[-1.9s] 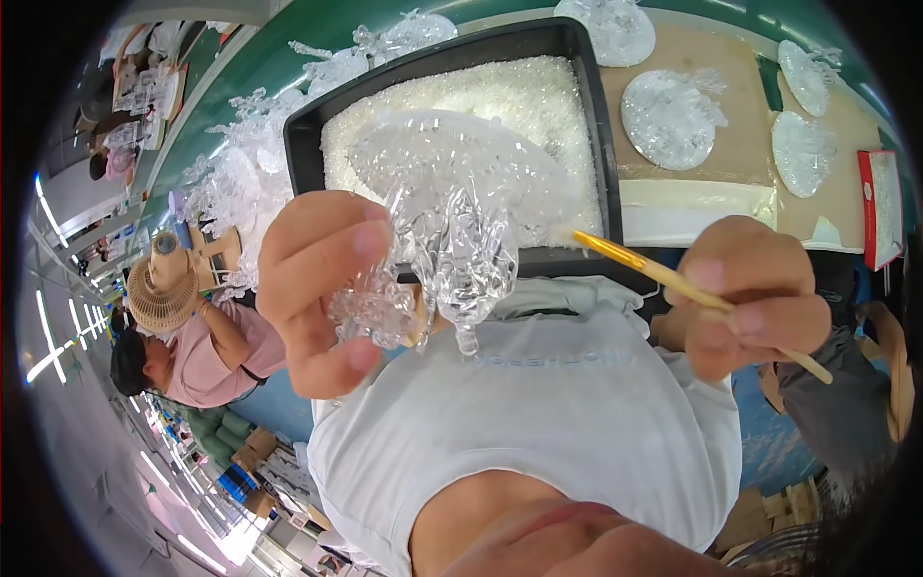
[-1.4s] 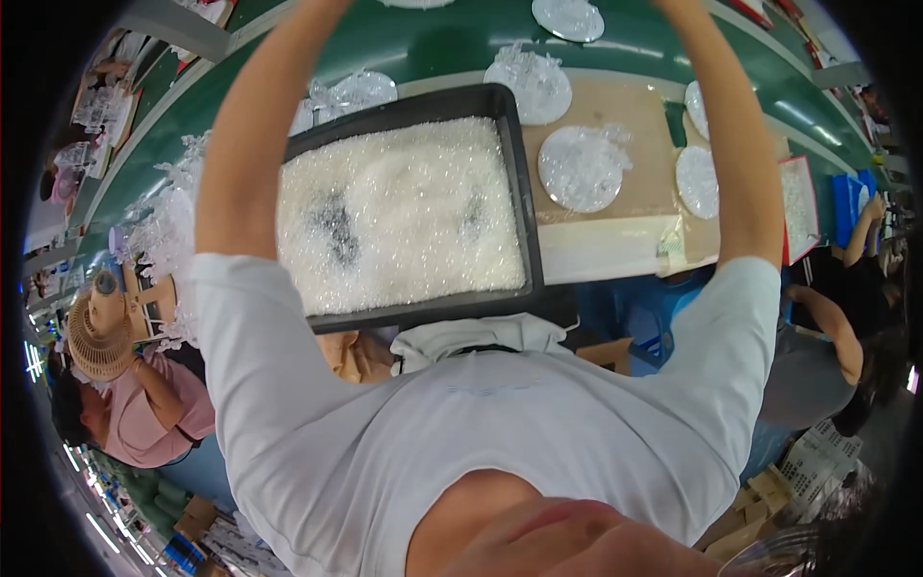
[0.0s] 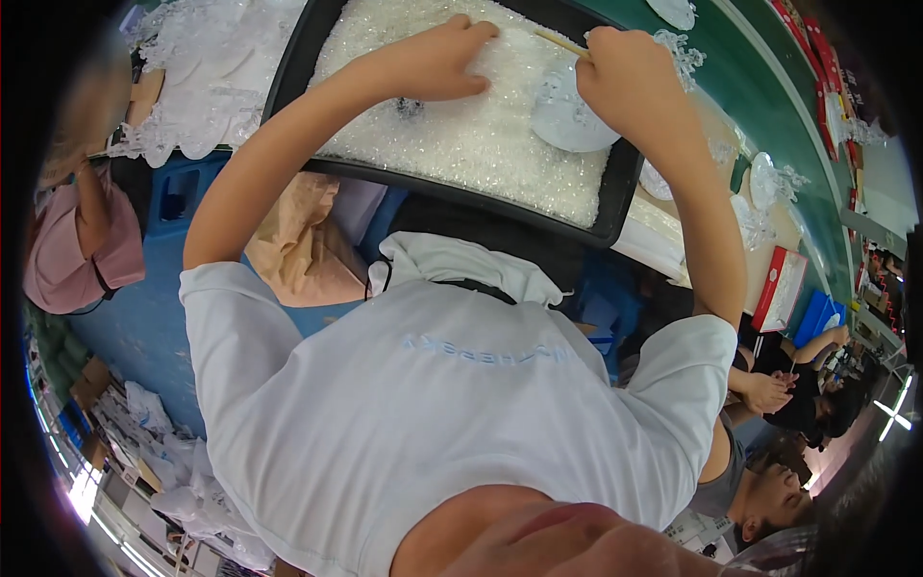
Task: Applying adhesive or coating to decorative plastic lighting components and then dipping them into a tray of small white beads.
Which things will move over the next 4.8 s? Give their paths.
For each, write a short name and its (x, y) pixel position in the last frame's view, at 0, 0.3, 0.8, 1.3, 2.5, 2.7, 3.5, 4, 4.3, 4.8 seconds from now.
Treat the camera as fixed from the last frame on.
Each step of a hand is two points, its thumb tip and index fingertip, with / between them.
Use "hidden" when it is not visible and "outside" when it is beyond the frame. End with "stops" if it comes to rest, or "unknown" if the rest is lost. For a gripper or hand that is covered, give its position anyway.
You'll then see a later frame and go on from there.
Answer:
thin wooden brush with gold ferrule: (565, 42) (616, 84) (596, 106) (655, 136) (574, 193) (574, 176) (610, 171) (665, 156) (709, 146) (594, 192)
clear plastic figurine on oval base: (574, 104) (560, 105) (545, 89) (560, 90) (500, 72) (495, 62) (516, 74) (533, 88) (514, 54) (513, 77)
left hand: (481, 77)/(497, 35) (477, 95)/(503, 27) (477, 114)/(471, 53) (452, 41)/(458, 6) (432, 37)/(462, 11) (441, 23)/(474, 9) outside (535, 81)/(570, 31) (515, 22)/outside (527, 36)/outside
right hand: (592, 56)/(608, 61) (590, 91)/(604, 57) (563, 105)/(579, 87) (621, 94)/(603, 82) (567, 137)/(591, 158) (567, 128)/(593, 152) (591, 124)/(606, 132) (584, 51)/outside (764, 114)/(737, 40) (561, 207)/(604, 187)

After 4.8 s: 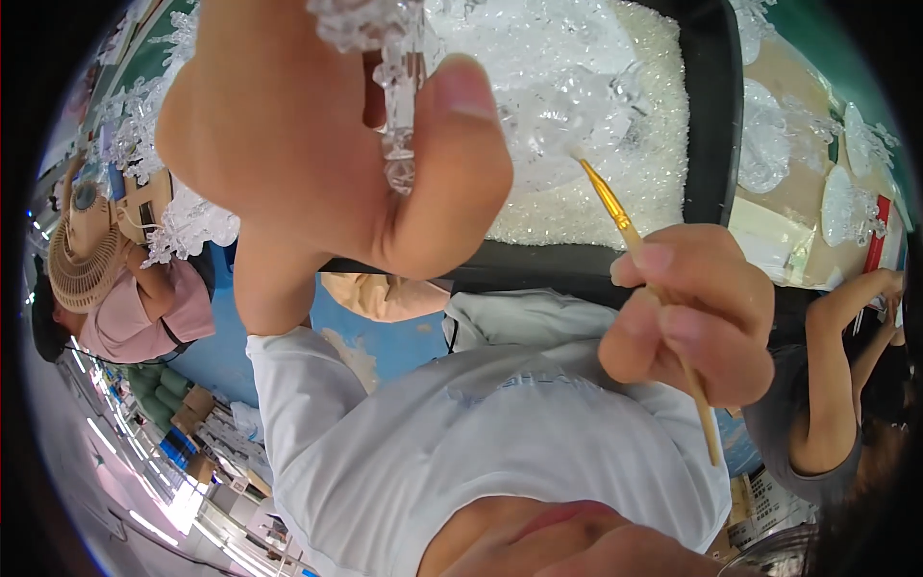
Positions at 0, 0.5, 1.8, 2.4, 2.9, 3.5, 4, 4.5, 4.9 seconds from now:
thin wooden brush with gold ferrule: (656, 293) (597, 291) (535, 293) (638, 293) (688, 307) (681, 276) (690, 266) (710, 244) (668, 226)
clear plastic figurine on oval base: (512, 87) (490, 102) (484, 131) (468, 78) (461, 80) (515, 81) (513, 83) (500, 99) (497, 119)
left hand: (456, 47)/outside (435, 14)/outside (406, 11)/outside (300, 25)/outside (304, 97)/(180, 20) (527, 269)/(427, 116) (509, 239)/(424, 108) (513, 243)/(351, 117) (457, 249)/(355, 103)
right hand: (609, 313)/(671, 296) (567, 290)/(597, 293) (512, 296)/(519, 273) (587, 300)/(637, 296) (651, 351)/(689, 372) (626, 224)/(669, 223) (638, 233)/(692, 213) (659, 222)/(709, 215) (623, 184)/(657, 180)

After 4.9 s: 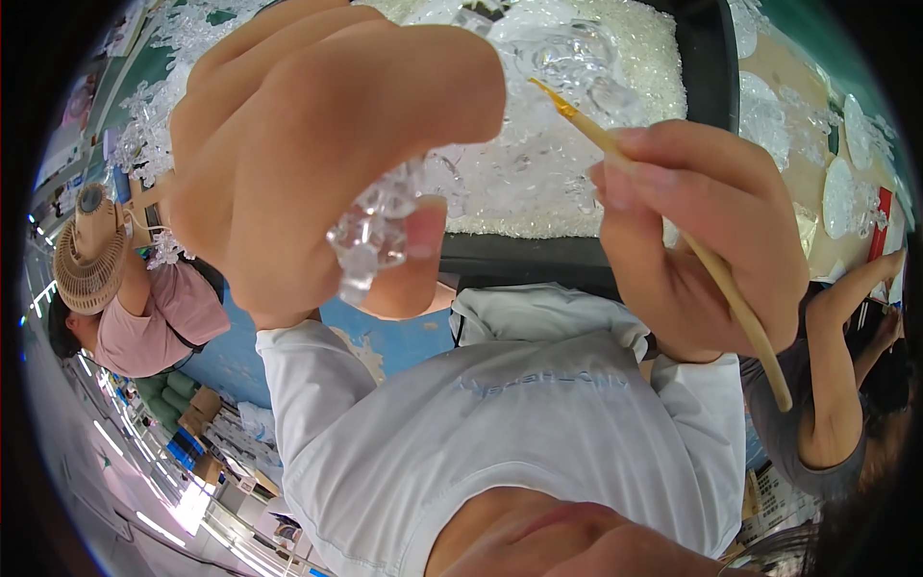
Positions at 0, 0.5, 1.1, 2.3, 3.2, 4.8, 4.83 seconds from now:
thin wooden brush with gold ferrule: (675, 216) (671, 231) (659, 237) (683, 234) (684, 260) (720, 268) (722, 269)
clear plastic figurine on oval base: (508, 115) (503, 129) (499, 124) (478, 115) (469, 111) (436, 107) (435, 108)
left hand: (472, 243)/(367, 102) (432, 216)/(359, 74) (420, 200)/(349, 69) (391, 191)/(322, 23) (353, 193)/(274, 43) (280, 194)/(248, 48) (280, 195)/(250, 54)
right hand: (630, 177)/(664, 172) (612, 179)/(638, 181) (599, 194)/(637, 192) (620, 175)/(652, 180) (631, 219)/(688, 221) (658, 248)/(741, 240) (659, 256)/(740, 244)

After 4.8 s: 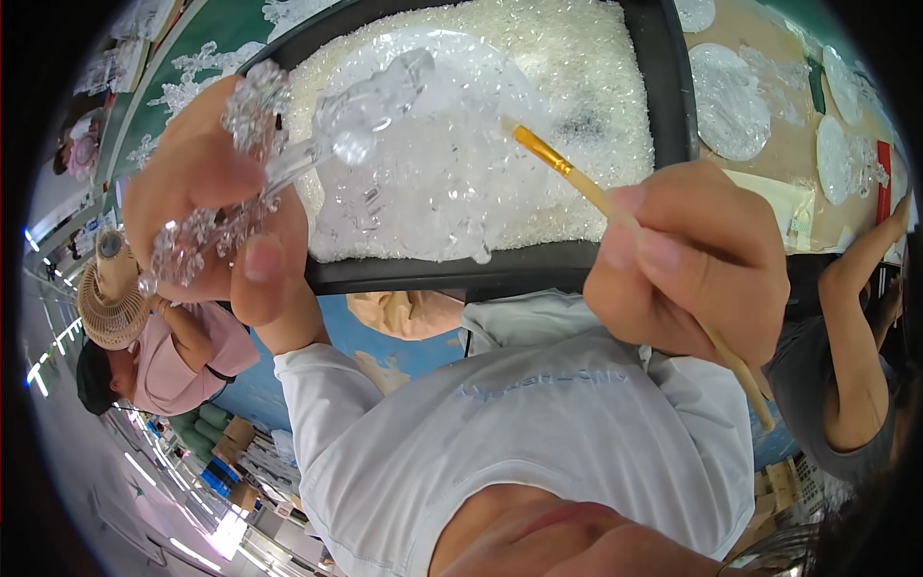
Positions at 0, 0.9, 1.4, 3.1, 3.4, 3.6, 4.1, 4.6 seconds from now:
thin wooden brush with gold ferrule: (653, 252) (707, 240) (701, 231) hidden hidden hidden (549, 21) (595, 77)
clear plastic figurine on oval base: (382, 147) (391, 220) (395, 229) outside outside stops
clear plastic figurine on oval base: hidden hidden hidden outside hidden hidden (514, 113) (495, 119)
left hand: (258, 241)/(216, 146) (282, 390)/(240, 301) (301, 368)/(268, 294) unknown
right hand: (598, 249)/(649, 223) (710, 252)/(766, 248) (704, 237)/(749, 237) unknown

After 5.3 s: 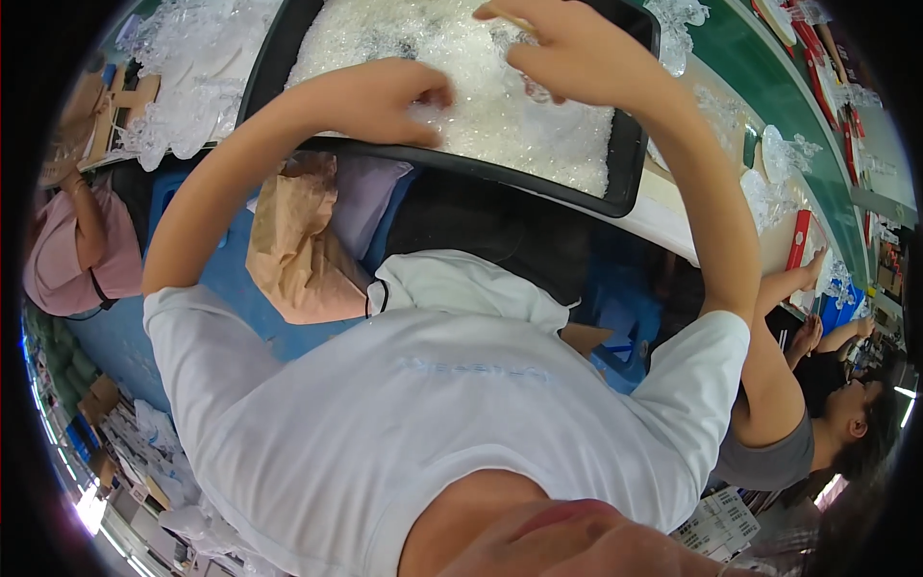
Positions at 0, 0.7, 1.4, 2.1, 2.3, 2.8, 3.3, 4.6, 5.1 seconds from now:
thin wooden brush with gold ferrule: (531, 27) (550, 5) (648, 119) (565, 152) (584, 146) (608, 105) (602, 89) (687, 74) (592, 124)
clear plastic figurine on oval base: (512, 79) (521, 70) (522, 69) (486, 33) (485, 28) (514, 13) (489, 8) (490, 30) (494, 8)
left hand: (431, 136)/(440, 94) (458, 127)/(456, 112) outside/(463, 13) outside outside outside outside outside (523, 5)/outside
right hand: (515, 52)/(487, 24) (522, 37)/(557, 17) (597, 84)/(569, 54) (552, 91)/(558, 79) (562, 85)/(567, 76) (584, 49)/(566, 23) (576, 43)/(582, 53) outside (558, 134)/(594, 109)

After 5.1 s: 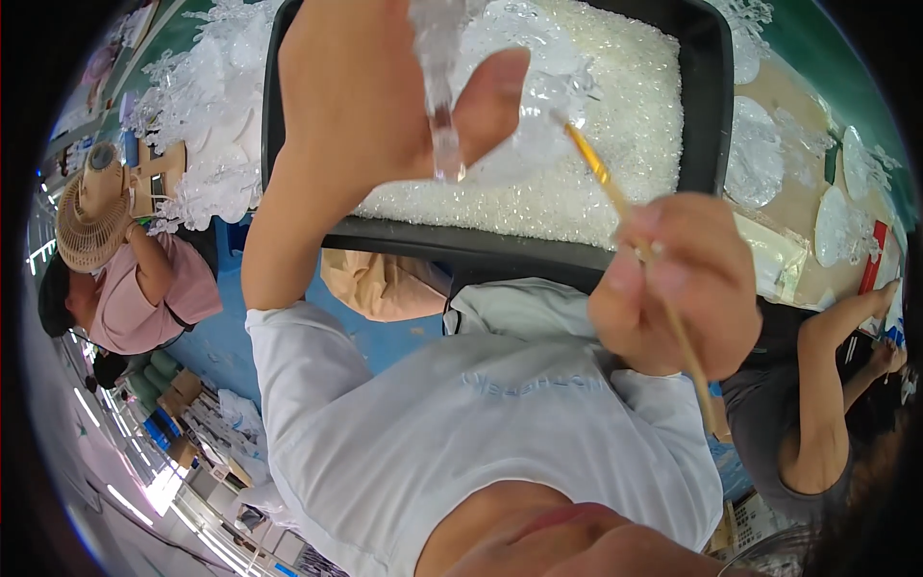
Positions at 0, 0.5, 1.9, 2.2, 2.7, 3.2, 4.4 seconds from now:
thin wooden brush with gold ferrule: (646, 260) (598, 284) (588, 268) (579, 260) (571, 271) (664, 292) (652, 260)
clear plastic figurine on oval base: (498, 87) (520, 90) (507, 129) (520, 111) (520, 115) (492, 106) (550, 102)
left hand: (542, 66)/outside (558, 277)/(511, 141) (558, 96)/outside (570, 81)/outside (588, 71)/outside (488, 60)/outside (502, 44)/outside
right hand: (604, 262)/(649, 247) (548, 284)/(607, 285) (564, 251)/(596, 243) (550, 240)/(580, 235) (532, 264)/(559, 253) (640, 280)/(685, 291) (633, 246)/(649, 235)

